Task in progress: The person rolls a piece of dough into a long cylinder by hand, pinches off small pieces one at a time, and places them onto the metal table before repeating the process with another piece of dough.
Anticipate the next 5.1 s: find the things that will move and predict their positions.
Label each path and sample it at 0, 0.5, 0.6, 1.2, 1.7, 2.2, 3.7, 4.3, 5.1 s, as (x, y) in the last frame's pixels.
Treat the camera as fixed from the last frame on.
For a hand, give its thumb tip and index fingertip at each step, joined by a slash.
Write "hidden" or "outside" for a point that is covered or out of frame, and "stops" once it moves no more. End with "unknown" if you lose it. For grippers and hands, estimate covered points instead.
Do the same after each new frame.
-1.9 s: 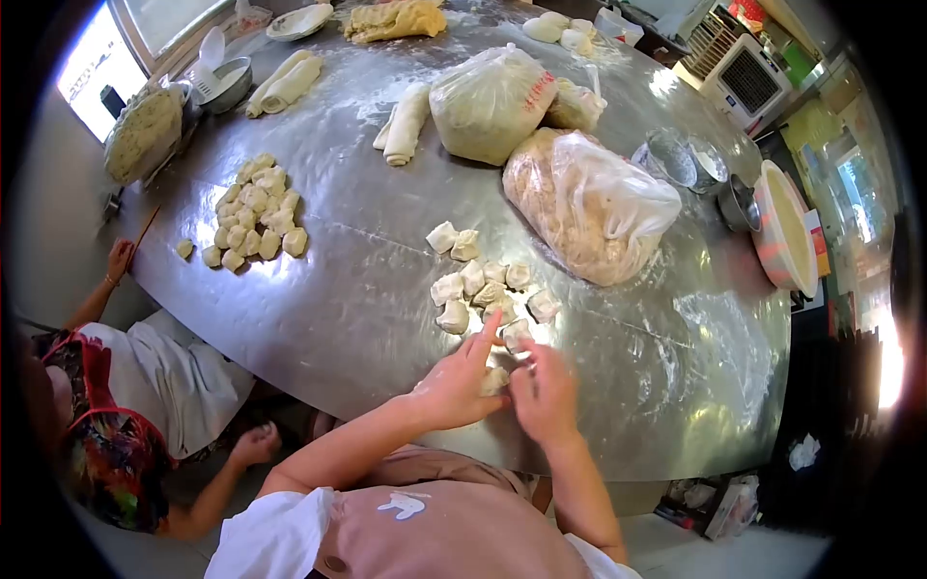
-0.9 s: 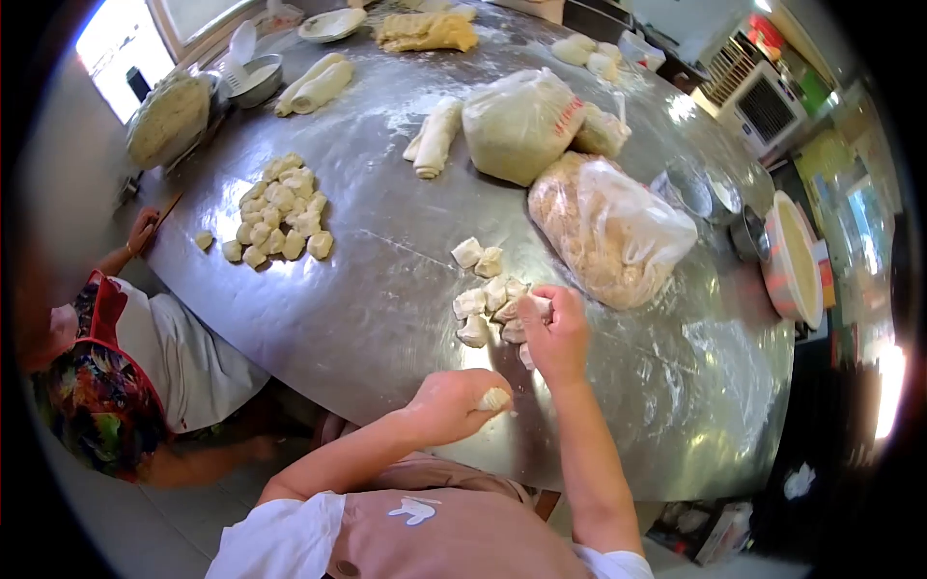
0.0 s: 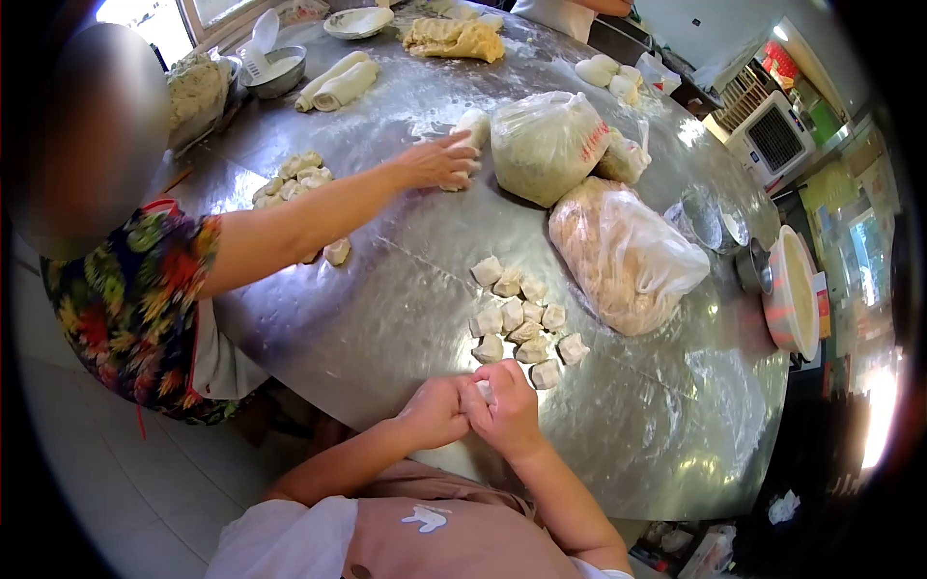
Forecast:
short white dough rope: (463, 398) (449, 389) (447, 381) (449, 388) (423, 382) (462, 381) (461, 392) (490, 406) (490, 410)
long white dough log: (466, 145) (466, 145) (466, 145) (466, 145) (466, 145) (466, 145) (375, 207) (462, 227) (462, 227)
small dough piece: (485, 391) (485, 324) stops
small dough piece: hidden hidden hidden (466, 382) (474, 348) (488, 349) stops
left hand: (476, 412)/(479, 398) (472, 412)/(450, 333) (473, 403)/(438, 312) (463, 404)/(464, 389) (438, 396)/(427, 343) (311, 209)/(284, 182) (396, 213)/(371, 201) (497, 425)/(509, 397) (491, 423)/(493, 412)
right hand: (462, 383)/(478, 378) (478, 330)/(491, 301) (444, 378)/(453, 352) (439, 377)/(458, 373) (442, 338)/(458, 305) (479, 349)/(465, 360) (482, 356)/(461, 369) (493, 379)/(503, 381) (487, 394)/(496, 393)

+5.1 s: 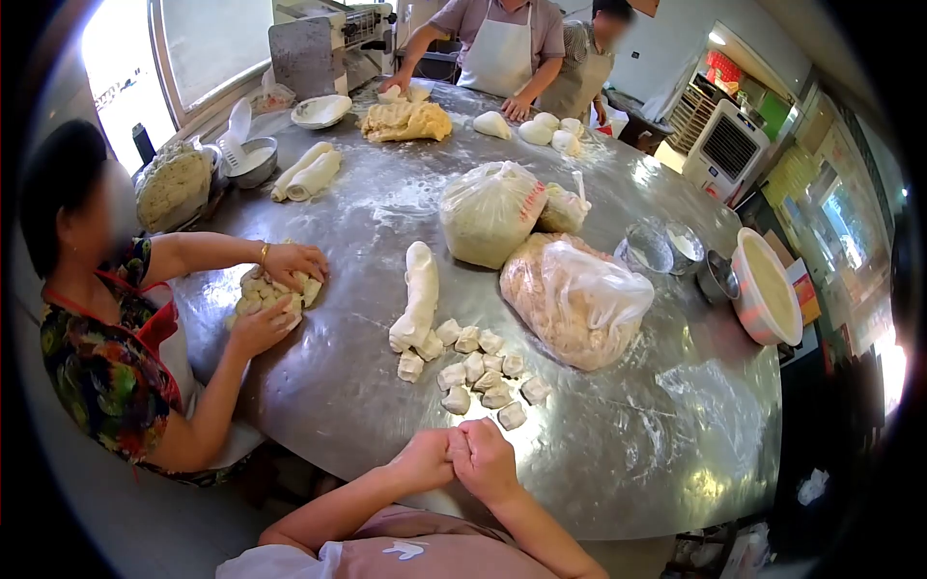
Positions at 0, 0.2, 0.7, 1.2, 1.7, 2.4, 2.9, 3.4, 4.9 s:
short white dough rope: (457, 447) (456, 447) (453, 446) (433, 433) hidden hidden hidden hidden hidden
long white dough log: (420, 297) (420, 297) (420, 297) (420, 297) (420, 297) (439, 298) (518, 356) (508, 368) (507, 424)
small dough piece: hidden hidden (463, 442) (470, 403) (487, 373) hidden hidden hidden hidden
left hand: (463, 461)/(464, 451) (467, 460)/(467, 449) (458, 460)/(458, 449) (449, 442)/(430, 385) (460, 428)/(453, 388) (451, 283)/(428, 252) (527, 414)/(546, 378) (471, 362)/(492, 326) (475, 431)/(461, 411)
right hand: (452, 432)/(460, 431) (440, 439)/(458, 434) (442, 431)/(457, 431) (455, 407)/(462, 381) (484, 383)/(493, 363) (601, 434)/(606, 426) (580, 416)/(587, 408) (500, 383)/(531, 360) (519, 441)/(532, 421)

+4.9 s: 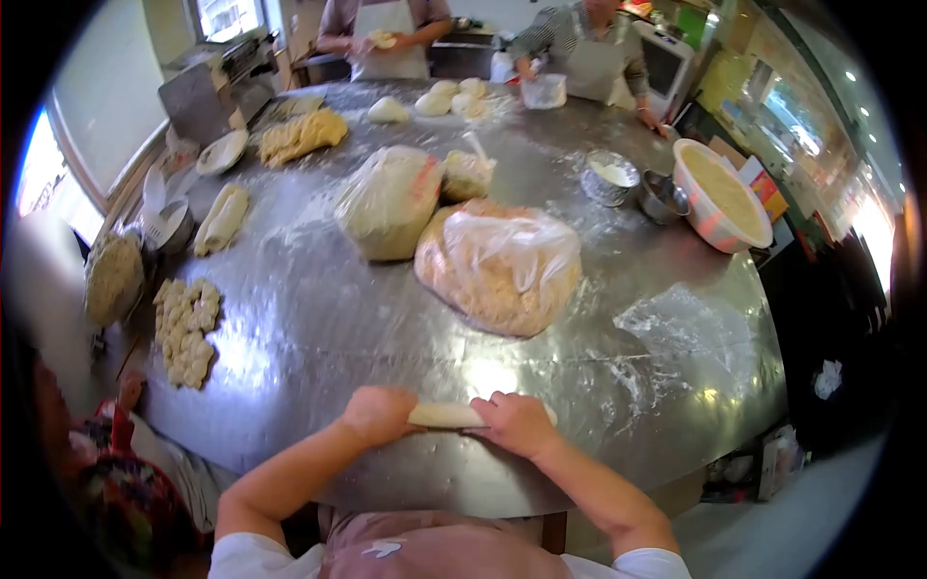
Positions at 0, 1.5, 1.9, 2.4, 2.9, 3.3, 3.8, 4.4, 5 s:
long white dough log: (452, 415) (422, 439) (415, 422) (438, 419) (438, 433) (434, 441) (437, 417) (447, 414) (456, 413)
left hand: (425, 429)/(408, 412) (415, 448)/(404, 418) (415, 427)/(385, 418) (401, 437)/(382, 406) (399, 435)/(382, 389) (430, 440)/(417, 405) (409, 380)/(383, 347) (375, 373)/(353, 349) (377, 388)/(352, 361)
right hand: (470, 430)/(477, 407) (476, 453)/(492, 427) (490, 428)/(518, 419) (503, 425)/(520, 401) (513, 418)/(524, 391) (441, 432)/(454, 402) (468, 384)/(493, 357) (516, 371)/(544, 353) (559, 368)/(581, 351)

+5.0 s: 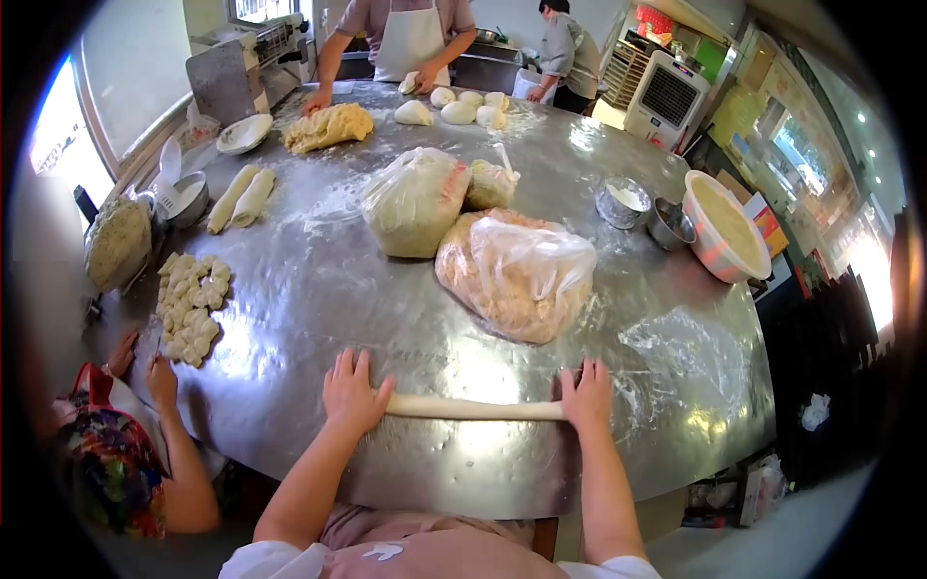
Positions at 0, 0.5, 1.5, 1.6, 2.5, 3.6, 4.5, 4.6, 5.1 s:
left hand: (390, 382)/(366, 353) (396, 425)/(376, 403) (442, 445)/(446, 400) (430, 451)/(432, 401) (449, 405)/(445, 376) (403, 369)/(377, 337) (396, 405)/(392, 388) stops
right hand: (566, 376)/(587, 362) (562, 425)/(581, 412) (486, 443)/(496, 414) (493, 448)/(500, 411) (452, 400)/(471, 376) (506, 369)/(528, 350) (615, 237)/(625, 236) (614, 238)/(619, 240) (580, 351)/(581, 346)

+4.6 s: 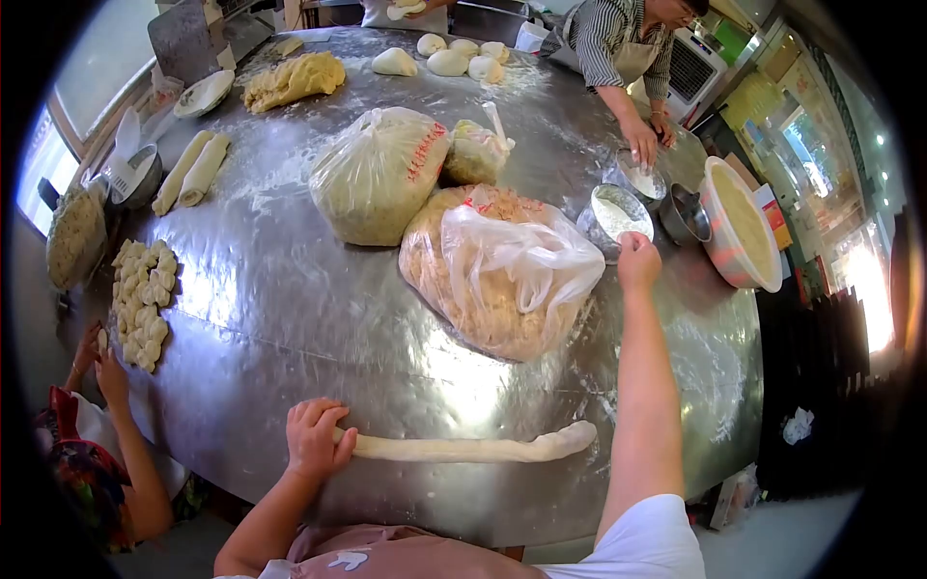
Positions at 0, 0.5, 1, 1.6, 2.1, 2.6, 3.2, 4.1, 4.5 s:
long white dough log: (452, 450) (445, 451) (431, 457) (454, 355) (462, 413) (349, 431) (362, 440) (357, 473) (353, 474)
small dough piece: hidden hidden hidden hidden hidden hidden hidden (491, 495) (524, 445)
left hand: (348, 431)/(342, 413) (350, 430)/(341, 416) (351, 458)/(337, 428) (407, 366)/(398, 329) (380, 428)/(367, 401) (291, 451)/(274, 414) (368, 459)/(352, 420) (487, 499)/(490, 482) (492, 498)/(494, 475)
right hand: (624, 233)/(629, 234) (569, 367)/(570, 361) (603, 410)/(618, 396) (541, 385)/(557, 362) (413, 428)/(430, 401) (431, 453)/(442, 417) (481, 450)/(498, 426) (478, 484)/(490, 486) (529, 435)/(534, 432)

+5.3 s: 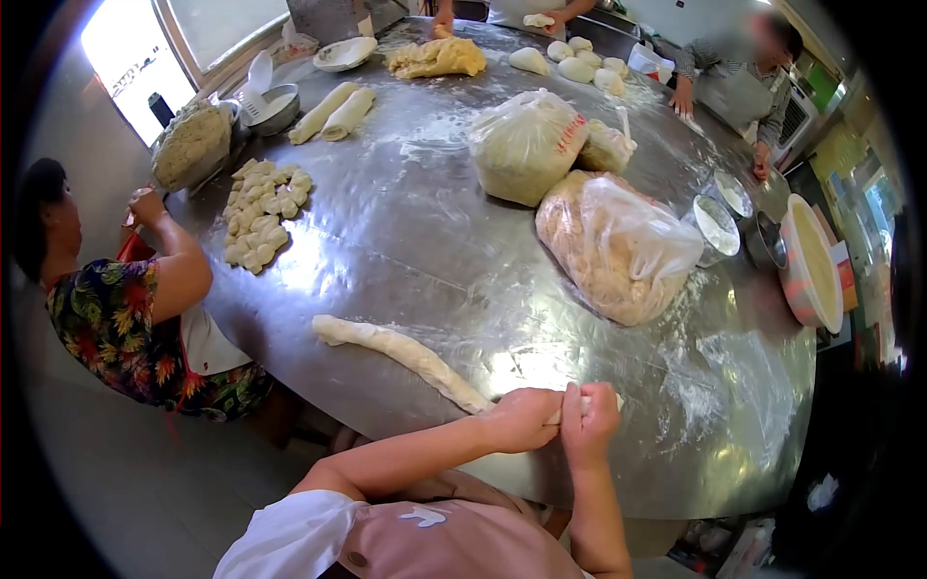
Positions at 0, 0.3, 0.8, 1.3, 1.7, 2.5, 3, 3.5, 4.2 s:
long white dough log: (449, 381) (438, 377) (441, 376) (458, 410) (455, 404) (451, 399) (446, 395) (468, 412) (464, 405)
small dough piece: hidden hidden (546, 407) (604, 370) (584, 341) stops
small dough piece: hidden hidden hidden hidden (558, 409) (576, 360) (568, 353) stops
small dough piece: hidden hidden hidden hidden hidden hidden (545, 406) (596, 368) (582, 368)
left hand: (559, 424)/(560, 414) (553, 428)/(568, 373) (542, 416)/(551, 392) (576, 438)/(585, 404) (547, 427)/(573, 377) (549, 422)/(556, 364) (537, 420)/(547, 388) (560, 436)/(566, 399) (551, 424)/(554, 405)
right hand: (566, 389)/(578, 395) (588, 377)/(606, 368) (541, 395)/(553, 390) (602, 371)/(617, 355) (552, 402)/(560, 397) (580, 378)/(597, 356) (533, 396)/(546, 391) (581, 367)/(601, 355) (539, 396)/(556, 396)

